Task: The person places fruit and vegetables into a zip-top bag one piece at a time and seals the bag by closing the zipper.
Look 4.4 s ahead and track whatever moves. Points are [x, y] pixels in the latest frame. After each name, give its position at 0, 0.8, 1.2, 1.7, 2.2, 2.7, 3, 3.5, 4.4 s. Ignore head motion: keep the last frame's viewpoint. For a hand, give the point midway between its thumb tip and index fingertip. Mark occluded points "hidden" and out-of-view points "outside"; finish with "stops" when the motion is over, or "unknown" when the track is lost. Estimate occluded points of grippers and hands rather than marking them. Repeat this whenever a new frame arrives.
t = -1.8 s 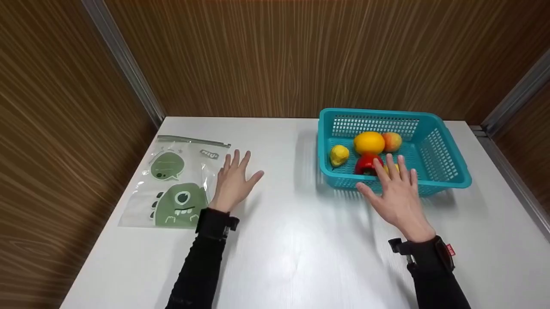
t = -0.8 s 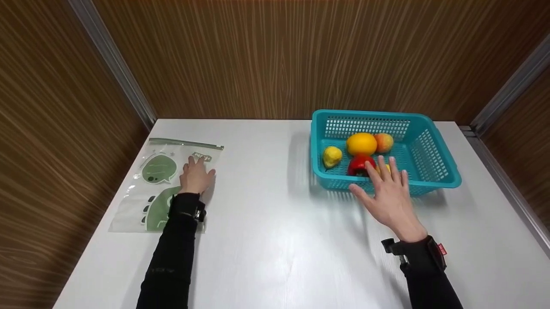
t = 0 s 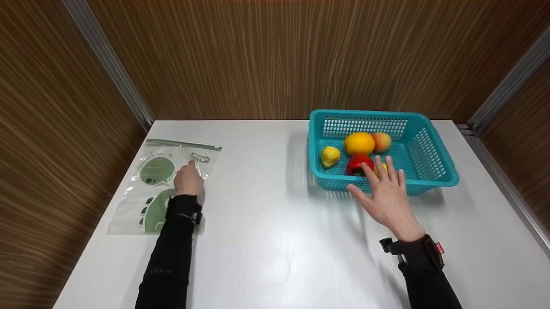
clear zip-top bag with green monster print: [163, 187] [197, 172] [214, 170] [219, 174] [210, 174] stops
left hand: [199, 167] [230, 167] [239, 173] [234, 185] [218, 180] [256, 177] [261, 178] [260, 184] [253, 178]

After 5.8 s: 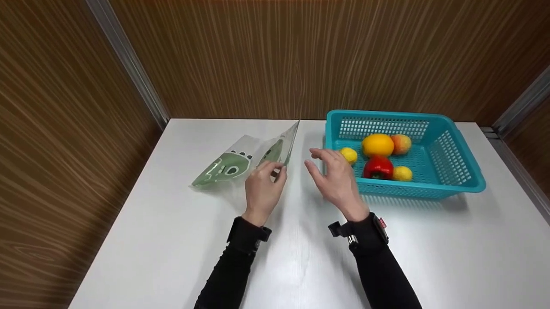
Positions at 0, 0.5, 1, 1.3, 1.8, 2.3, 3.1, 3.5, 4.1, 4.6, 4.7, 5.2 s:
clear zip-top bag with green monster print: [251, 165] [262, 166] [268, 168] [268, 168] [272, 164] [270, 164] [268, 164] [268, 164] [268, 164] [273, 160] stops
left hand: [289, 165] [302, 174] [308, 179] [310, 182] [307, 186] [303, 180] [305, 178] [306, 176] [306, 175] [299, 172] [295, 169] [284, 162]
right hand: [312, 155] [309, 161] [314, 162] [314, 165] [319, 161] [311, 163] [307, 166] [307, 167] [308, 166] [314, 163] [315, 162] [312, 166]

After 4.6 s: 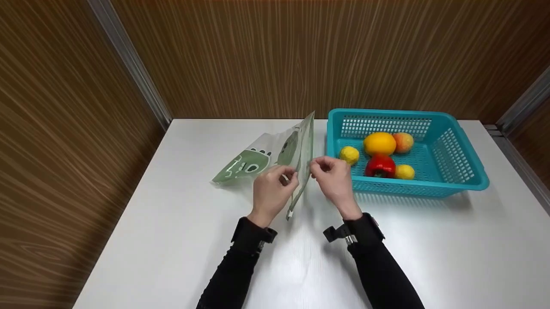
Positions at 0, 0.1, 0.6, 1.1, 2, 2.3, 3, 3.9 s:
clear zip-top bag with green monster print: [275, 159] [275, 159] [274, 160] [271, 159] [264, 160] [265, 162] [262, 159] [261, 158]
left hand: [300, 171] [296, 168] [285, 161] [263, 153] [247, 149] [263, 153] [271, 156] [272, 157]
right hand: [315, 162] [317, 161] [313, 164] [316, 166] [310, 165] [310, 165] [313, 158] [374, 149]

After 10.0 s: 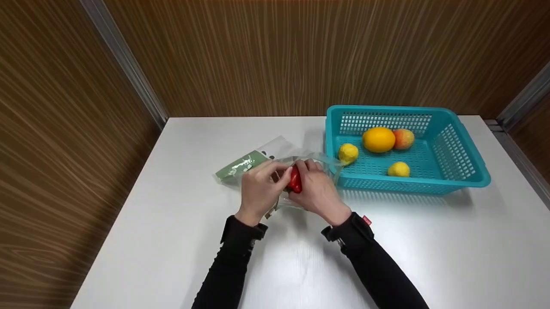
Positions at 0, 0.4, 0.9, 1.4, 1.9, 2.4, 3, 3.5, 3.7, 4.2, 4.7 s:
red bell pepper: [297, 179] [297, 181] [296, 182] [291, 182] [283, 185] stops
left hand: [294, 167] [296, 168] [296, 169] [289, 165] [279, 160] stops
right hand: [298, 175] [296, 177] [295, 180] [291, 179] [291, 192] [307, 182] [377, 154] [404, 147] [407, 148] [398, 160] [393, 169]

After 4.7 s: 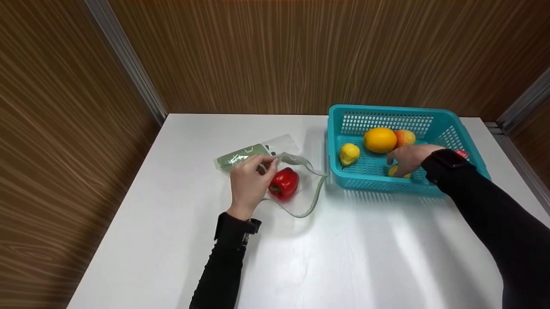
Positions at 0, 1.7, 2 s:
small yellow lemon: [399, 172] [409, 154] [405, 143]
right hand: [394, 170] [411, 159] [400, 146]

